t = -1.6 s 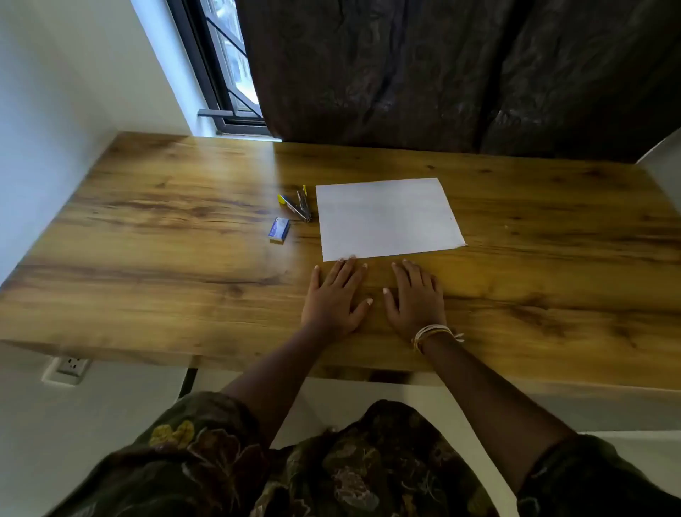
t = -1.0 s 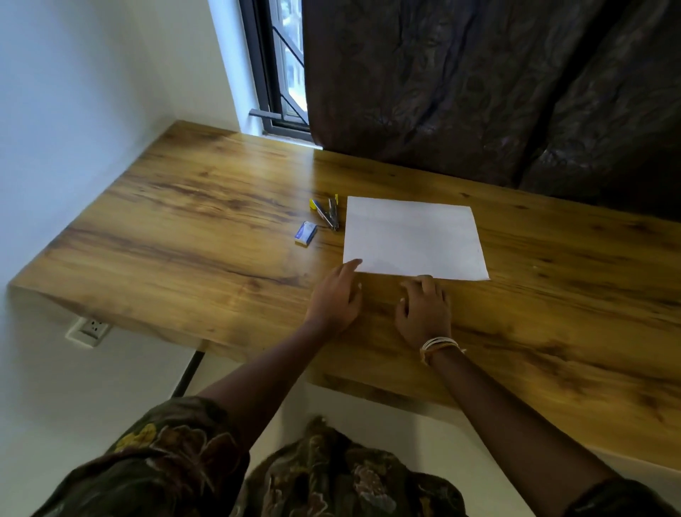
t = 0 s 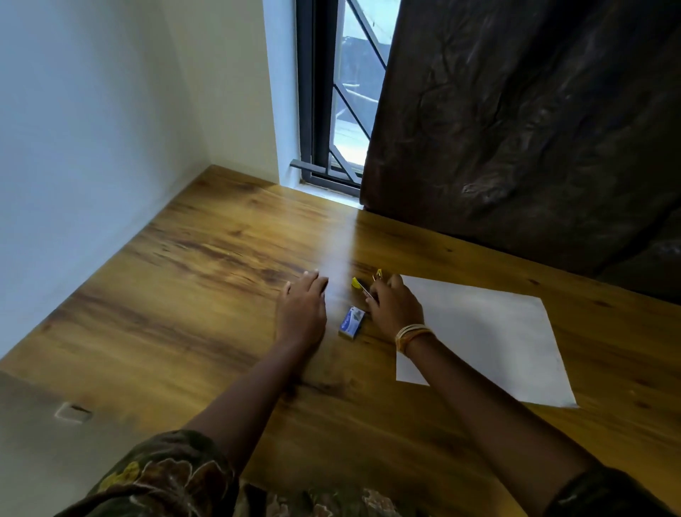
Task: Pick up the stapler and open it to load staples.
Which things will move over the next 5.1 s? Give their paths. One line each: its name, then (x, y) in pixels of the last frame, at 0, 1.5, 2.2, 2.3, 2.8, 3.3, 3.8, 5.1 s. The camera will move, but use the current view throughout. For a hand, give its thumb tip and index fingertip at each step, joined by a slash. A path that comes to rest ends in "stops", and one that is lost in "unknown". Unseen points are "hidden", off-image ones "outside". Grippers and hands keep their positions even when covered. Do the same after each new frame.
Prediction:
yellow and metal stapler: (368, 289) (375, 345) (373, 349) (374, 350) (374, 350) (373, 352) (372, 347) (364, 332)
left hand: (319, 295)/(324, 281) (371, 292)/(400, 297) (372, 295)/(394, 315) (369, 296)/(395, 316) (366, 294)/(387, 308) (361, 295)/(378, 309) (363, 302)/(383, 302) (357, 289)/(374, 288)
right hand: (369, 298)/(374, 293) (398, 306)/(386, 287) (391, 310)/(380, 312) (391, 316)/(378, 317) (369, 333)/(375, 318) (369, 344)/(368, 334) (366, 336)/(366, 324) (388, 299)/(382, 290)

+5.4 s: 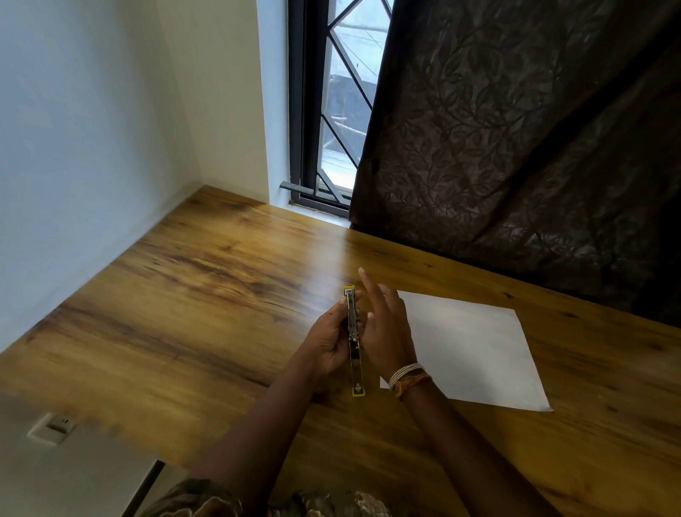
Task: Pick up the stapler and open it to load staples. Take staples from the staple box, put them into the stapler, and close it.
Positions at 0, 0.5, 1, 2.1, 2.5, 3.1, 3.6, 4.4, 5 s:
yellow and metal stapler: (354, 341) (354, 343) (358, 340) (359, 337) (362, 343) (375, 334) (334, 325) (308, 327) (304, 331)
left hand: (347, 298)/(364, 300) (351, 301)/(367, 305) (354, 301)/(370, 304) (354, 295)/(374, 297) (355, 301)/(367, 301) (378, 311)/(382, 308) (334, 296)/(344, 302) (315, 306)/(318, 312) (312, 306)/(310, 308)
right hand: (367, 309)/(359, 274) (365, 302)/(360, 288) (360, 301)/(359, 294) (366, 302)/(363, 289) (385, 312)/(378, 294) (380, 323)/(369, 318) (411, 308)/(365, 304) (363, 299)/(358, 301) (327, 344)/(344, 315)

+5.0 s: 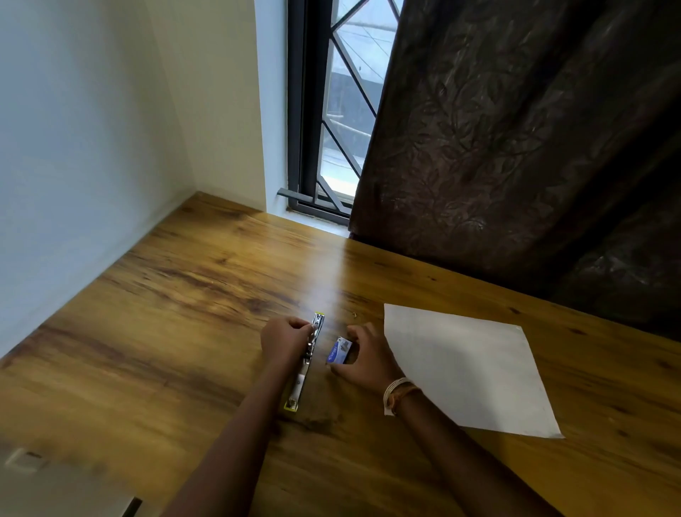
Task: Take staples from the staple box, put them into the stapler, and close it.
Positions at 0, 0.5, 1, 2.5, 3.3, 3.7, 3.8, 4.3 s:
small blue staple box: (339, 352) (340, 347) (347, 378) (328, 384) (323, 380) stops
left hand: (312, 325)/(310, 327) (296, 339)/(307, 360) (340, 368)/(369, 385) (317, 365)/(347, 375) (310, 361)/(341, 372) stops
right hand: (328, 367)/(345, 334) (327, 365)/(346, 337) (338, 401)/(351, 367) (333, 423)/(335, 396) (325, 414)/(326, 403) (323, 417)/(325, 407) (323, 417)/(325, 405) (328, 414)/(326, 399)

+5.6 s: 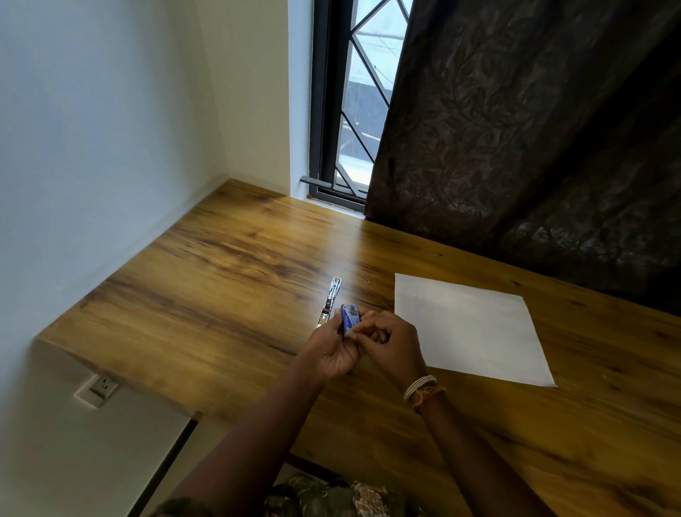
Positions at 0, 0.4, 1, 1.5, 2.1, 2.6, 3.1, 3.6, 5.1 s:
yellow and metal stapler: (328, 305) (328, 305) (328, 305) (328, 305) (328, 305) (328, 305) (326, 312) (346, 315) (346, 318)
small blue staple box: (350, 319) (354, 314) (356, 304) (358, 301) (363, 301) (374, 298) hidden hidden hidden
left hand: (340, 308)/(372, 317) (344, 305)/(379, 313) (346, 294)/(373, 301) (350, 291)/(377, 298) (354, 293)/(376, 305) (320, 311)/(321, 319) (342, 290)/(322, 300) (357, 297)/(345, 298) (354, 288)/(359, 297)
right hand: (350, 335)/(352, 326) (356, 331)/(356, 317) (360, 320)/(359, 313) (361, 317)/(360, 311) (362, 314)/(368, 287) (372, 296)/(386, 292) (365, 302)/(358, 293) (367, 288)/(369, 284) (361, 298)/(364, 293)

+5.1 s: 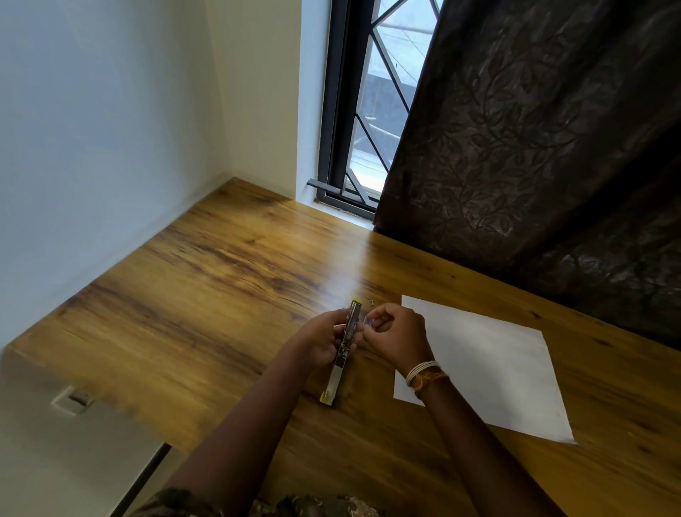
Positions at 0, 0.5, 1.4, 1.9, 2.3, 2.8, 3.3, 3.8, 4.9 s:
yellow and metal stapler: (343, 352) (349, 352) (351, 357) (351, 359) (349, 360) (346, 359) (346, 364) (351, 367) (356, 412)
left hand: (355, 314)/(360, 324) (353, 316)/(365, 326) (356, 325)/(364, 333) (353, 328)/(364, 333) (354, 329)/(363, 336) (354, 329)/(364, 335) (359, 333)/(366, 340) (362, 335)/(372, 338) (366, 359)/(378, 369)
right hand: (362, 328)/(366, 322) (356, 329)/(357, 322) (360, 332)/(359, 328) (364, 341)/(362, 333) (368, 341)/(366, 322) (370, 344)/(364, 322) (365, 333)/(378, 304) (371, 337)/(373, 312) (374, 361)/(372, 340)

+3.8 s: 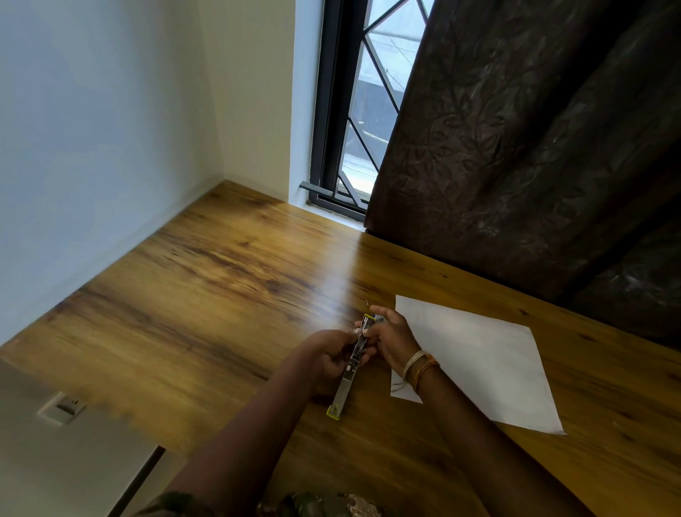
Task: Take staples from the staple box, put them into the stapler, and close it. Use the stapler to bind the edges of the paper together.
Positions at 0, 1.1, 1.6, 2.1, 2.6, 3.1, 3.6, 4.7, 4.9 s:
yellow and metal stapler: (352, 365) (355, 389) (360, 395) (353, 387) (357, 364) (357, 386) (355, 386) (544, 406) (568, 416)
left hand: (359, 334)/(368, 337) (363, 358)/(375, 368) (359, 373)/(369, 375) (351, 369)/(362, 368) (348, 363)/(357, 362) (355, 365)/(365, 363) (353, 365)/(362, 356) (437, 401)/(440, 397) (478, 412)/(481, 392)
right hand: (367, 337)/(368, 312) (371, 359)/(368, 339) (381, 349)/(365, 355) (367, 376)/(367, 345) (356, 396)/(361, 337) (356, 357)/(373, 335) (365, 392)/(366, 340) (525, 416)/(524, 417) (555, 431)/(556, 432)

